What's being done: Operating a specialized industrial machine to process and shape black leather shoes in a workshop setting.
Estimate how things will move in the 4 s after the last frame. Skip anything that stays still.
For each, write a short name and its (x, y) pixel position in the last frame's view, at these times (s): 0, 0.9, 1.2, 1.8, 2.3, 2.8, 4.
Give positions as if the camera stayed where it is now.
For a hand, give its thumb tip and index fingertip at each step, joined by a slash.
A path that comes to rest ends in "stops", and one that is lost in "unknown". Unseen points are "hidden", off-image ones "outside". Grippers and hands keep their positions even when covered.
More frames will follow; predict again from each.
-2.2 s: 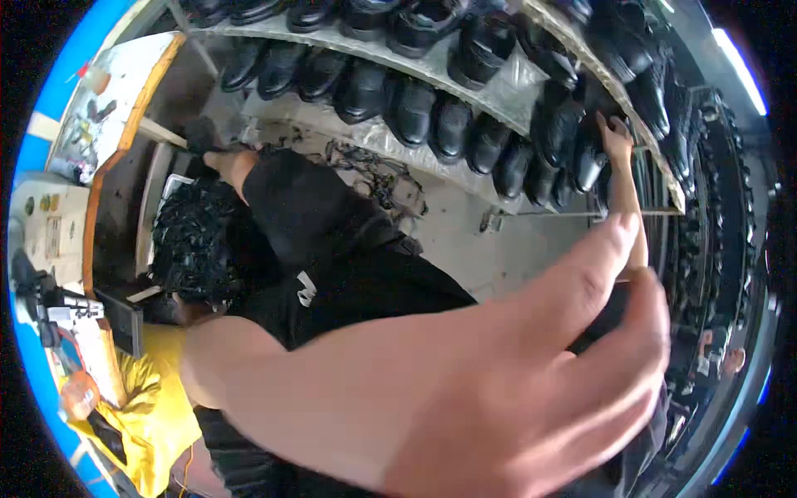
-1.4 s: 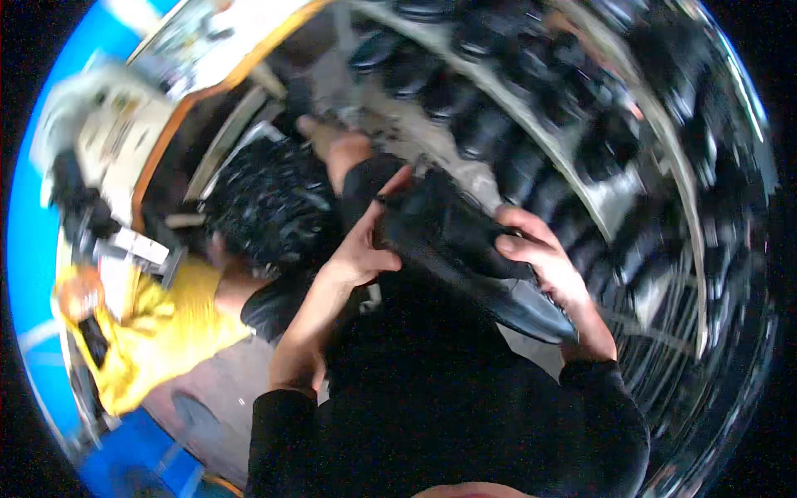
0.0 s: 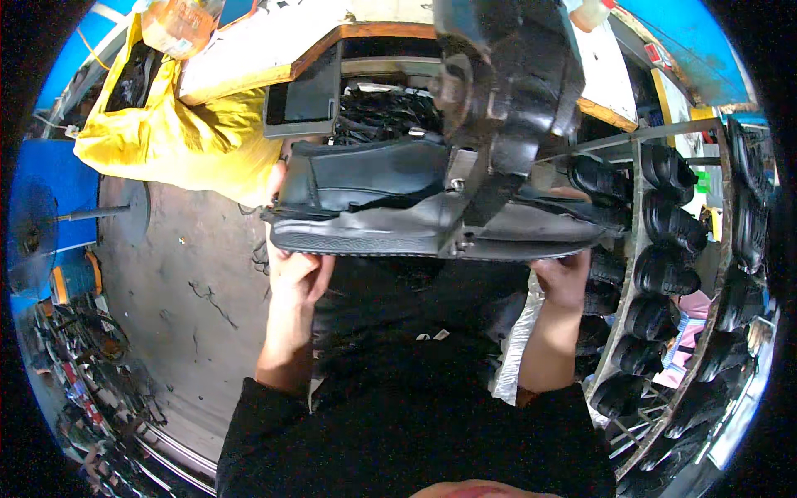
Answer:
black leather shoe: (423, 209) (426, 241) (439, 243) (469, 238) (504, 219) (400, 227) (392, 251)
left hand: (321, 255)/(281, 177) (435, 270)/(432, 187) (448, 273)/(439, 207) (451, 274)/(425, 198) (358, 256)/(335, 193) (261, 240)/(247, 197) (389, 287)/(337, 216)
right hand: (528, 262)/(560, 191) (442, 265)/(465, 195) (453, 272)/(489, 204) (504, 251)/(521, 197) (571, 263)/(617, 177) (490, 279)/(533, 175) (430, 297)/(438, 218)

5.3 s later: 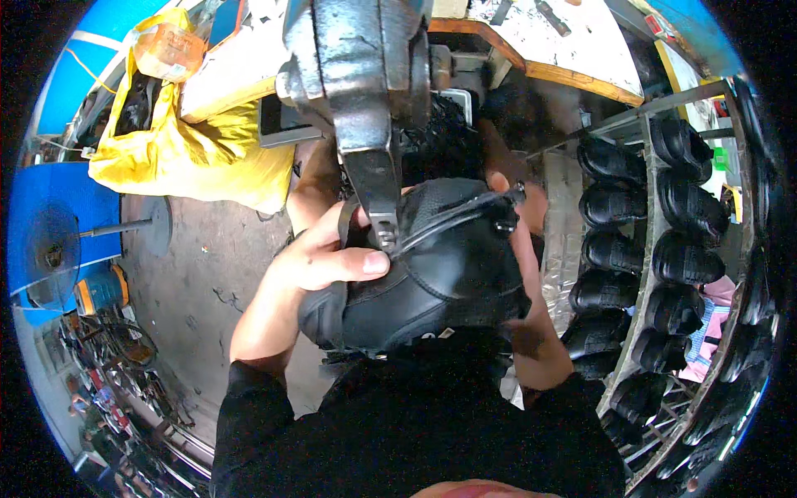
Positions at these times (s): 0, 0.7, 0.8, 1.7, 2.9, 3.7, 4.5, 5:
black leather shoe: (423, 268) (382, 272) (380, 273) (357, 223) (549, 252) (517, 495) hidden hidden
black leather shoe: (610, 161) (610, 161) (610, 161) (610, 161) (610, 161) (610, 161) (610, 161) (578, 157)
left hand: (377, 267)/(410, 196) (333, 265)/(376, 208) (330, 261)/(375, 208) (332, 220)/(350, 169) (473, 284)/(497, 246) (484, 424)/(520, 418) (457, 292)/(472, 271) (438, 256)/(441, 222)
right hand: (470, 262)/(467, 176) (445, 225)/(424, 202) (433, 234)/(421, 203) (418, 257)/(431, 191) (527, 303)/(519, 265) outside (574, 241)/(607, 227) (578, 199)/(603, 175)

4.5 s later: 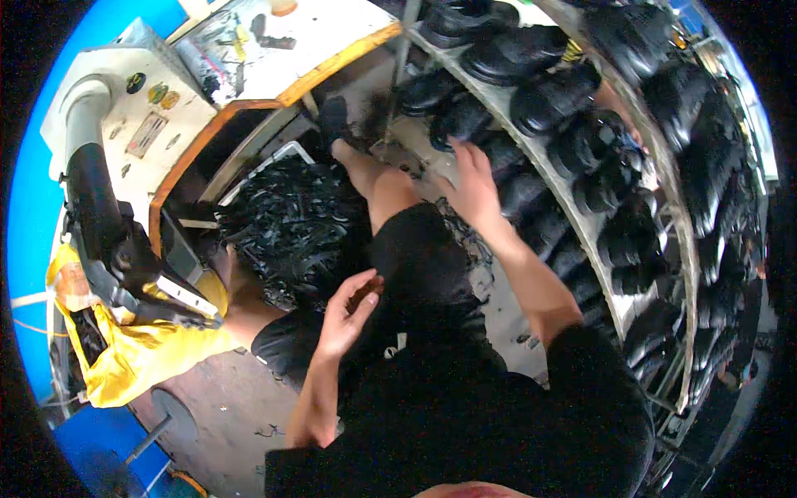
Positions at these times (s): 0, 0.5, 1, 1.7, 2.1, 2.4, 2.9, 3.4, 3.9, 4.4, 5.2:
black leather shoe: (427, 93) (371, 120) (317, 232) (255, 273) (339, 221) (316, 228) (241, 285) (236, 317) (246, 332) (272, 291) (253, 325)
left hand: (375, 298)/(374, 273) (336, 284)/(321, 257) (310, 309)/(214, 256) (248, 348)/(191, 311) (325, 309)/(228, 258) (297, 320)/(228, 279) (244, 353)/(183, 321) (273, 354)/(204, 344) (284, 367)/(211, 348) (277, 360)/(199, 335) (282, 364)/(209, 341)
right hand: (443, 177)/(458, 141) (405, 147)/(404, 110) (428, 163)/(406, 152) (359, 184)/(344, 124) (458, 137)/(447, 107) (457, 122)/(426, 97) (335, 209)/(327, 133) (292, 292)/(265, 276) (292, 322)/(288, 309) (351, 221)/(341, 186) (287, 310)/(283, 303)

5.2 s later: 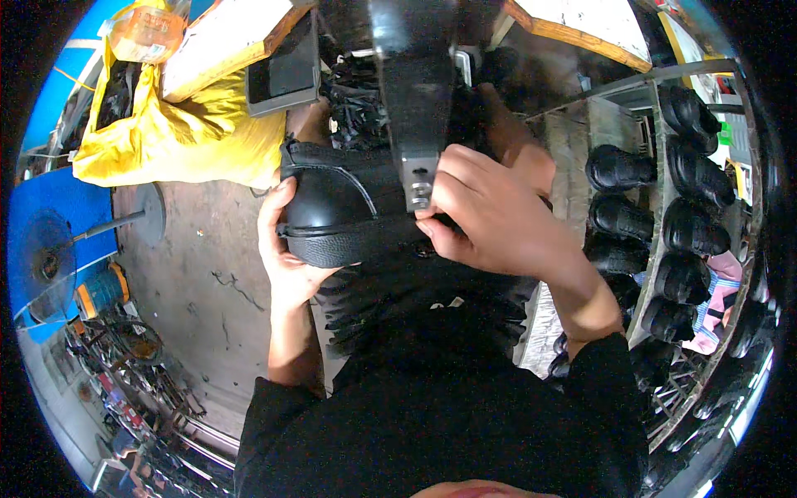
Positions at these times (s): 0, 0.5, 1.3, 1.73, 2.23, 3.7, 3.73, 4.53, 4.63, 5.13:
black leather shoe: (367, 205) (393, 188) (481, 179) (408, 161) (365, 169) (421, 180) (422, 180) (467, 181) (467, 183) (478, 178)
left hand: (359, 266)/(274, 181) (338, 257)/(268, 167) (352, 222)/(339, 176) (287, 224)/(284, 179) (259, 221)/(268, 182) (406, 227)/(384, 142) (406, 227)/(386, 143) (434, 230)/(408, 140) (450, 235)/(428, 143) (435, 220)/(419, 144)
right hand: (428, 220)/(438, 213) (534, 174)/(545, 150) (639, 170)/(623, 124) (519, 201)/(542, 98) (434, 217)/(452, 109) (428, 215)/(454, 117) (426, 214)/(453, 119) (498, 192)/(503, 127) (499, 185)/(501, 130) (523, 200)/(534, 116)

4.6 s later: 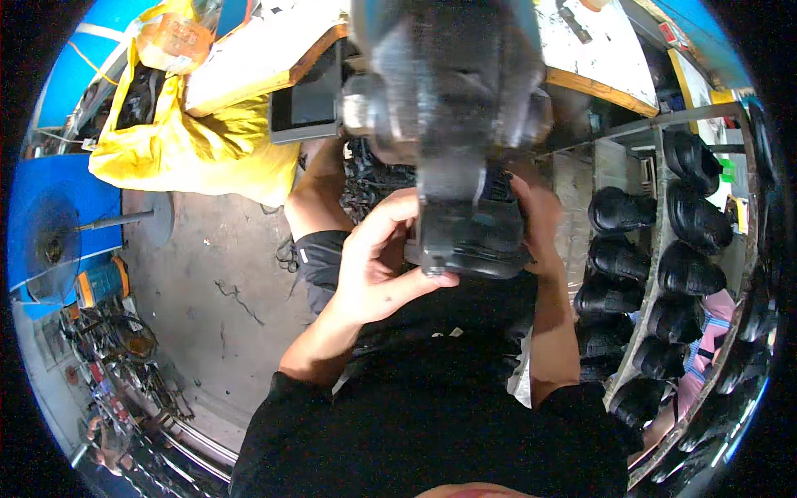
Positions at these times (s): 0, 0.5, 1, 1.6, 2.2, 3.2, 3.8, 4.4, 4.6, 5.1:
black leather shoe: (473, 230) (485, 227) (511, 218) (529, 227) (397, 220) (431, 235) (449, 239) (431, 232) (422, 227) (468, 242)
left hand: (455, 284)/(441, 200) (442, 268)/(432, 199) (418, 267)/(403, 191) (380, 244)/(387, 181) (275, 255)/(284, 209) (425, 297)/(391, 176) (432, 310)/(396, 178) (402, 297)/(371, 193) (380, 290)/(365, 197) (406, 315)/(378, 273)
right hand: (504, 229)/(510, 177) (525, 246)/(542, 166) (567, 243)/(630, 158) (685, 220)/(683, 177) (515, 289)/(577, 176) (436, 282)/(470, 175) (483, 268)/(492, 189) (536, 261)/(504, 186) (534, 243)/(498, 182) (531, 249)/(553, 168)

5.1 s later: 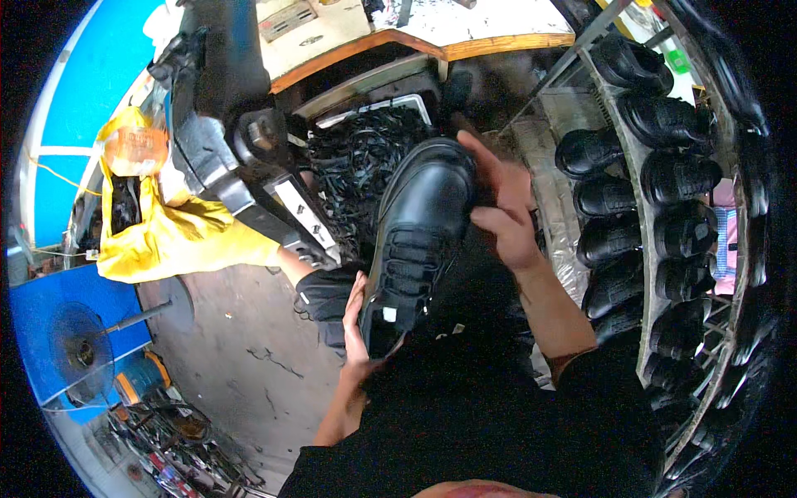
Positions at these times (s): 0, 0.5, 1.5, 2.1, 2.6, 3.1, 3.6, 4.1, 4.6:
black leather shoe: (417, 237) (427, 254) (370, 239) (367, 233) (425, 198) (569, 112) (554, 105) stops
black leather shoe: (589, 152) (589, 152) (589, 152) (589, 152) (589, 152) (589, 152) (575, 165) (452, 212) (445, 203)
left hand: (399, 323)/(357, 292) (387, 359)/(358, 301) (357, 273)/(320, 233) (344, 273)/(307, 238) (363, 261)/(343, 227) (433, 290)/(428, 265) (423, 275)/(414, 243) (399, 291)/(327, 220) (344, 286)/(335, 242)
right hand: (471, 220)/(462, 138) (511, 234)/(494, 143) (393, 268)/(374, 189) (400, 253)/(349, 182) (451, 217)/(443, 164) (552, 134)/(562, 113) (590, 175)/(608, 161) (582, 184)/(565, 159) (585, 207)/(594, 95)

